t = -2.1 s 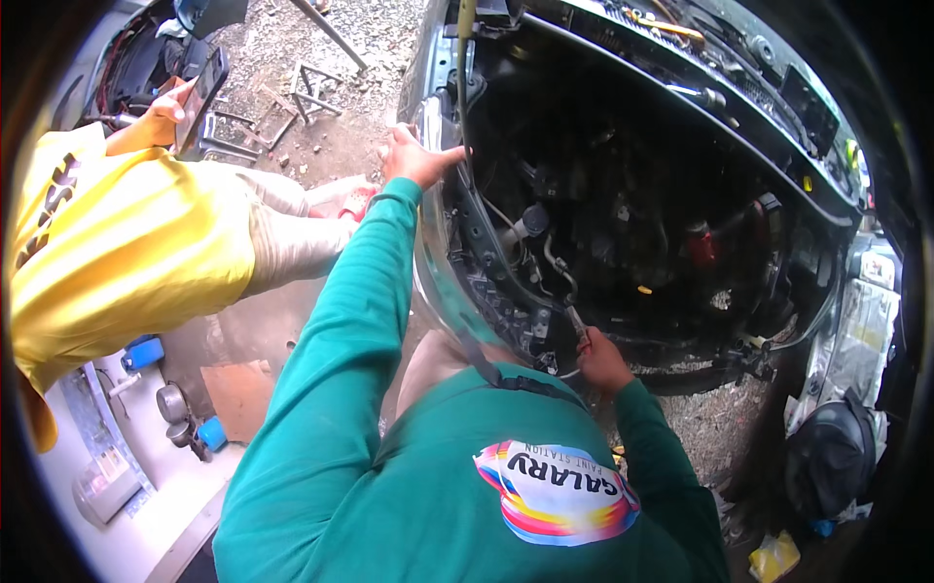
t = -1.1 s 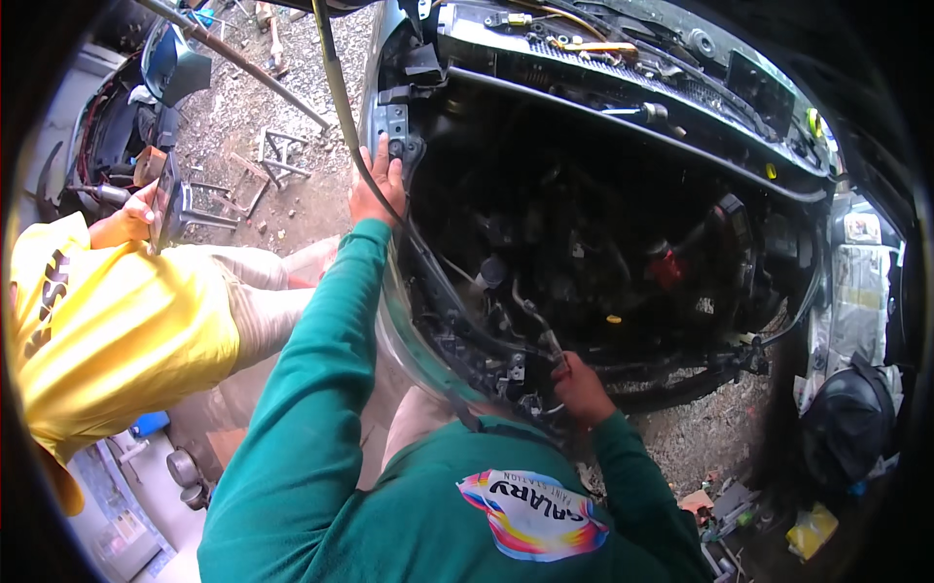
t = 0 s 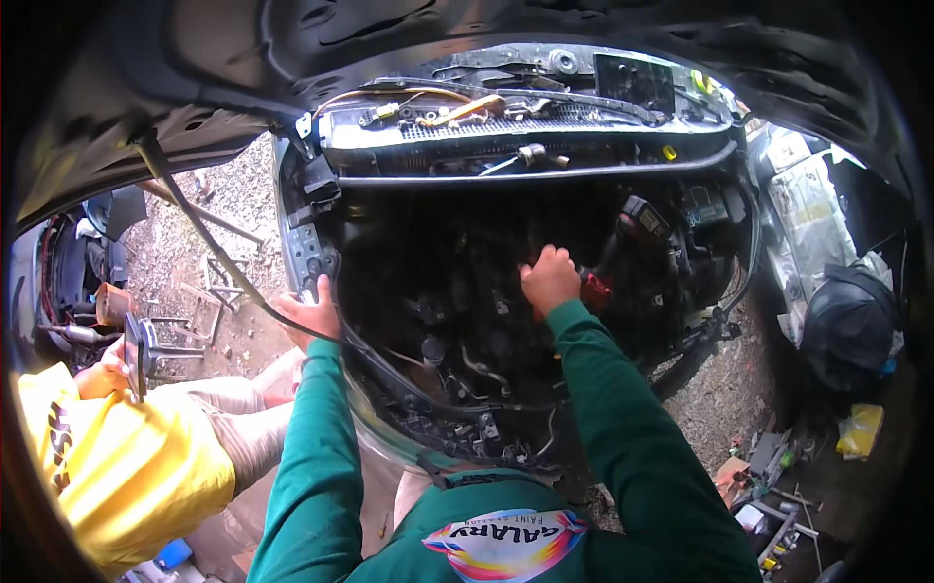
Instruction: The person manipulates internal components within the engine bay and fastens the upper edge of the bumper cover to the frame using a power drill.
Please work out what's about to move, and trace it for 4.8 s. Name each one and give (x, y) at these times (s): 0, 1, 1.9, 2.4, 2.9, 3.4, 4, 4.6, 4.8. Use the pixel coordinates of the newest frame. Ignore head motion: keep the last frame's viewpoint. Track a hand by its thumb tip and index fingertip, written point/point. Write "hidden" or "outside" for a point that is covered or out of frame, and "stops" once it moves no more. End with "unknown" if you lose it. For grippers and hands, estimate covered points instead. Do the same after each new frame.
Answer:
left hand: (323, 278)/(293, 297) (330, 280)/(295, 293) (344, 278)/(302, 265) (338, 279)/(302, 263) (326, 268)/(306, 260) (324, 267)/(304, 253) (323, 269)/(304, 252) (326, 266)/(302, 252) (315, 264)/(305, 262)
right hand: (524, 266)/(548, 257) (461, 160)/(471, 161) (424, 171)/(429, 164) (321, 260)/(319, 250) (308, 266)/(311, 267) (305, 274)/(310, 273) (309, 269)/(312, 266) (311, 267)/(316, 265) (316, 232)/(319, 224)

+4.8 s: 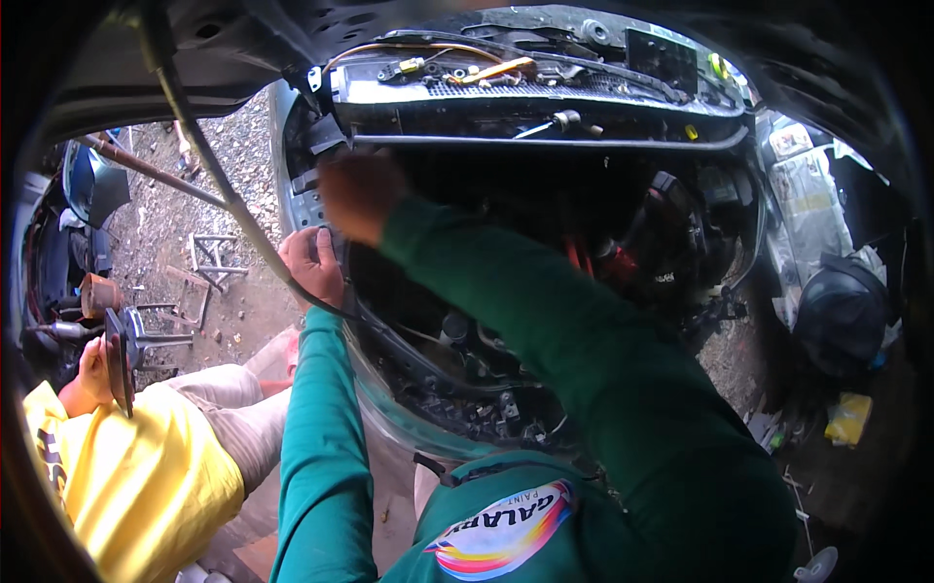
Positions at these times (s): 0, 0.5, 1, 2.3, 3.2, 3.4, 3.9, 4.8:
small metal socket wrench: hidden hidden (467, 82) hidden (326, 230) (322, 239) (306, 230) hidden
left hand: (327, 232)/(314, 230) (336, 228)/(320, 226) (337, 232)/(327, 222) (337, 239)/(327, 235) (341, 227)/(334, 222) stops
right hand: (334, 195)/(336, 186) (497, 110)/(499, 115) (488, 106)/(484, 97) (273, 224)/(278, 217) (314, 214)/(312, 206) (292, 226)/(291, 214) (302, 240)/(292, 231) (312, 230)/(311, 224)

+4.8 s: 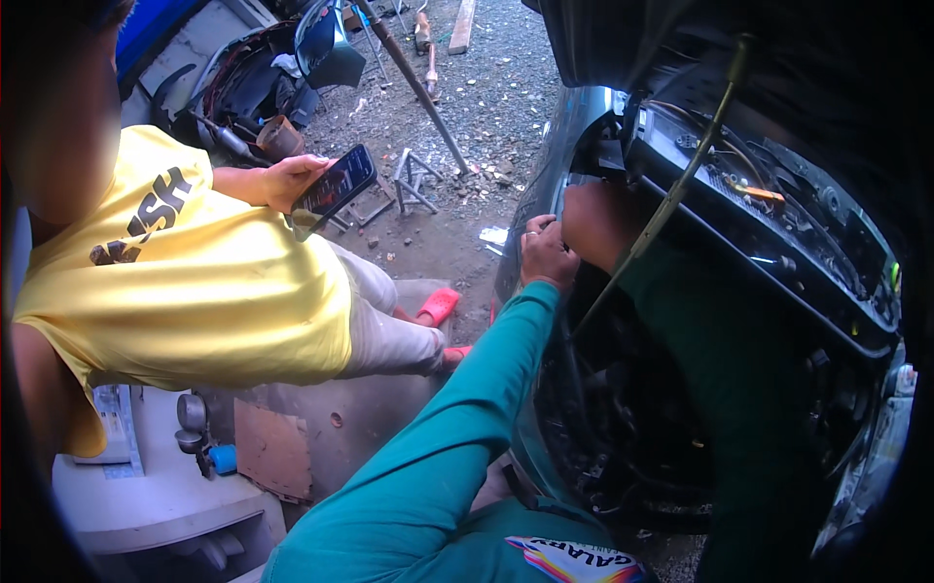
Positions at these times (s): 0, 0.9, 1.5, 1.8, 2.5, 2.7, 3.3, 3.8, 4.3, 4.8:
small metal socket wrench: hidden hidden (586, 219) (562, 239) (559, 232) (558, 230) (555, 224) (561, 217) (568, 236) hidden
left hand: (577, 239)/(575, 232) (574, 240)/(569, 233) (588, 230)/(583, 220) (576, 237)/(572, 228) (575, 236)/(569, 225) (578, 240)/(573, 233) (580, 239)/(576, 231) (580, 235)/(573, 229) (580, 238)/(575, 229) (573, 251)/(557, 227)
right hand: (571, 223)/(574, 217) (574, 220)/(575, 213) (584, 198)/(586, 197) (572, 214)/(578, 209) (560, 229)/(559, 219) (565, 236)/(554, 217) (571, 232)/(568, 216) (568, 218)/(550, 208) (560, 209)/(567, 207) (661, 528)/(678, 498)

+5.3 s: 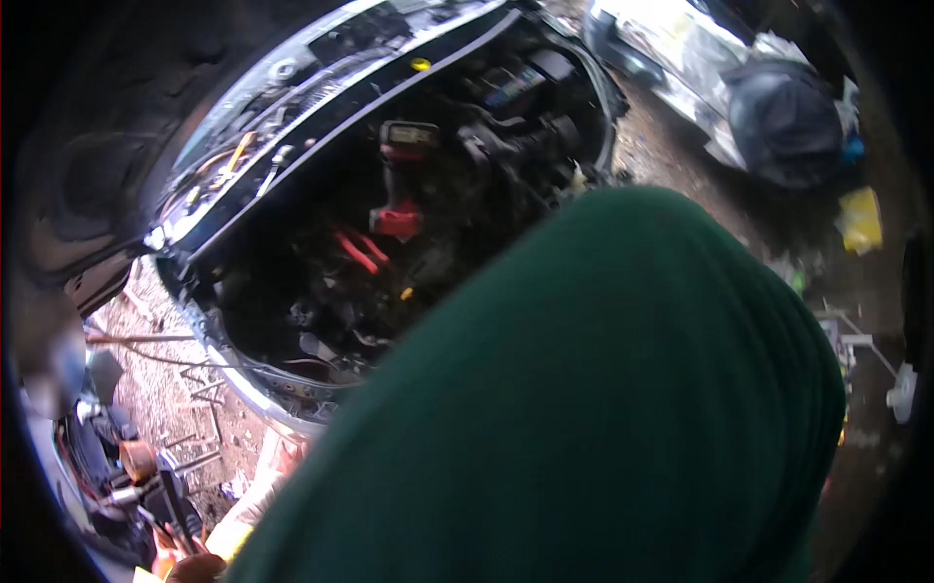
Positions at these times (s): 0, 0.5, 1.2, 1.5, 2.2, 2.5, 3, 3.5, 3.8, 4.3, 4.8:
red-handled pliers: (355, 248) (355, 248) (355, 248) (355, 248) (355, 248) (355, 248) (355, 248) (355, 248) (355, 248) (355, 248) (369, 223)
small metal socket wrench: hidden hidden hidden hidden hidden hidden hidden hidden hidden (368, 337) (377, 439)
left hand: (306, 434)/(286, 428) (347, 417)/(314, 397) (324, 475)/(297, 471) (366, 497)/(342, 491) (409, 422)/(367, 399) (405, 414)/(364, 387) (410, 416)/(397, 392) (410, 418)/(403, 395) (410, 420)/(400, 399) (400, 366)/(379, 336) (387, 440)/(363, 431)
right hand: outside (410, 363)/(420, 335) (491, 325)/(503, 322) (471, 350)/(478, 342) (511, 357)/(517, 347) (508, 354)/(513, 345) (509, 349)/(513, 340) (510, 346)/(516, 339) (509, 342)/(514, 334) (365, 336)/(363, 337) (372, 244)/(370, 206)

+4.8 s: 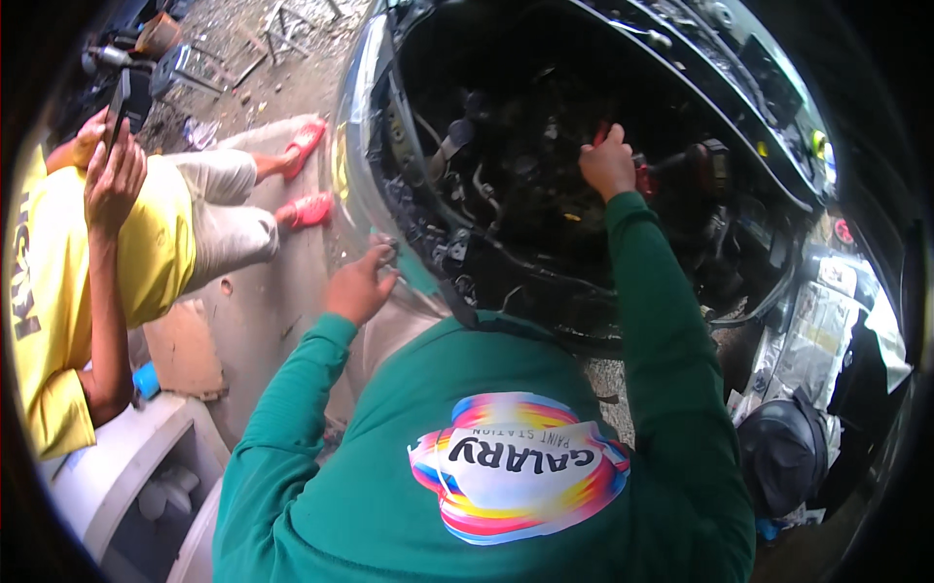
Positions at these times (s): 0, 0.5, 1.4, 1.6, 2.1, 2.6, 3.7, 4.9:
red-handled pliers: (603, 137) (604, 154) (465, 272) (462, 273) (458, 273) (461, 277) (514, 272) (600, 134)
small metal socket wrench: (388, 264) (406, 270) (408, 277) (408, 276) (410, 280) (414, 274) (405, 269) (400, 244)
left hand: (394, 275)/(384, 244) (419, 284)/(399, 258) (422, 289)/(399, 262) (421, 289)/(400, 264) (421, 289)/(401, 264) (435, 280)/(403, 267) (419, 280)/(395, 260) (409, 256)/(399, 235)
right hand: (586, 150)/(618, 132) (594, 185)/(610, 169) (491, 295)/(496, 283) (481, 296)/(490, 279) (471, 296)/(483, 279) (473, 304)/(482, 285) (530, 296)/(528, 285) (579, 159)/(603, 139)

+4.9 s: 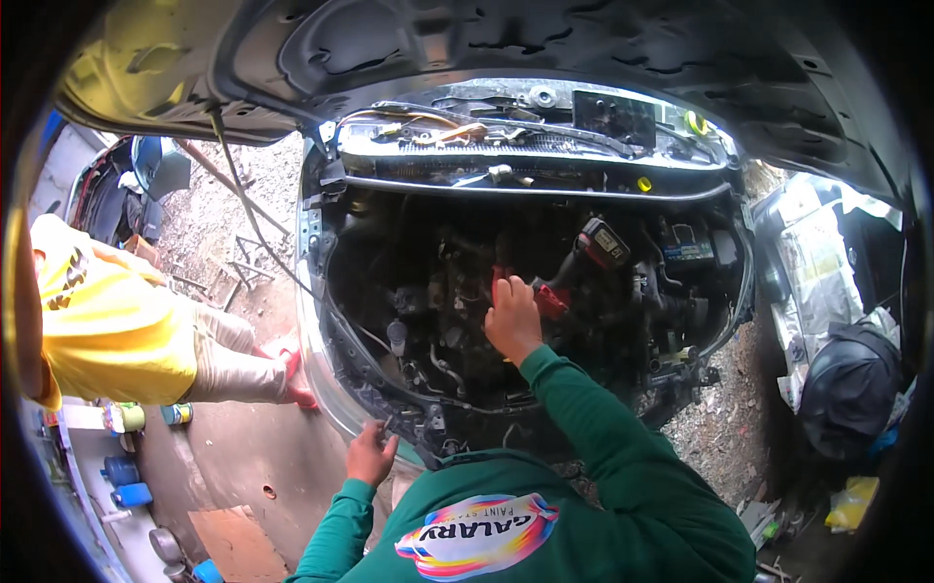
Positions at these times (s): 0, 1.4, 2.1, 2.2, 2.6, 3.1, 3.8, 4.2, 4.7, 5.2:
small metal socket wrench: (385, 431) (366, 439) (370, 187) (377, 163) (389, 124) (388, 110) (411, 423) (420, 429) stops
left hand: (395, 438)/(383, 425) (377, 446)/(368, 447) (376, 199)/(372, 204) (388, 174)/(382, 174) (407, 134)/(382, 137) (401, 119)/(385, 120) (419, 433)/(403, 428) (425, 438)/(411, 431) (421, 437)/(416, 424) (418, 434)/(414, 425)
right hand: (492, 310)/(502, 284) (447, 165)/(444, 159) (546, 368)/(543, 364) (550, 389)/(548, 386) (559, 415)/(558, 412) (558, 410)/(556, 406) (550, 407)/(546, 404) (522, 416)/(517, 413) (442, 427)/(436, 420) (435, 430)/(435, 418)

